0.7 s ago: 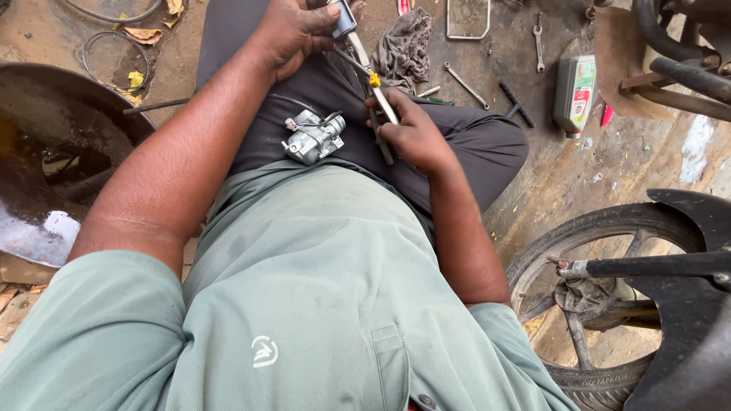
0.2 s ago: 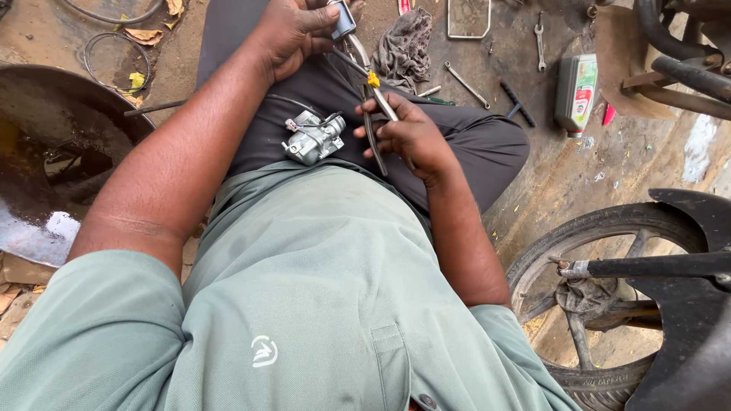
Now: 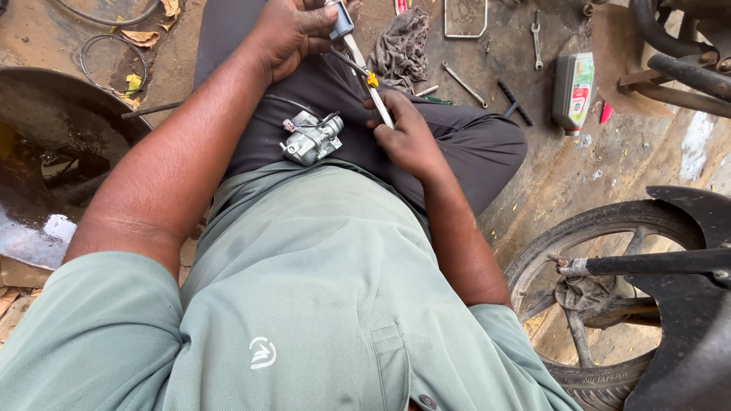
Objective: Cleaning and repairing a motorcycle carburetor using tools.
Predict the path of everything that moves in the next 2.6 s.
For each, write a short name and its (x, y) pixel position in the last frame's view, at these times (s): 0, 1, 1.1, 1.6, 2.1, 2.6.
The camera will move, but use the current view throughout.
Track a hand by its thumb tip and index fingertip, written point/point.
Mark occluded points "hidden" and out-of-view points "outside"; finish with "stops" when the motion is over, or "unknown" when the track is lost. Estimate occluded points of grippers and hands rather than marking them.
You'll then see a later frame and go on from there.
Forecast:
metal pliers: (370, 85) (370, 81) (370, 80) (371, 92) (369, 88) (372, 105)
right hand: (380, 131)/(366, 108) (383, 129)/(382, 98) (384, 127)/(383, 95) (379, 134)/(365, 110) (382, 125)/(384, 102) (378, 140)/(371, 118)

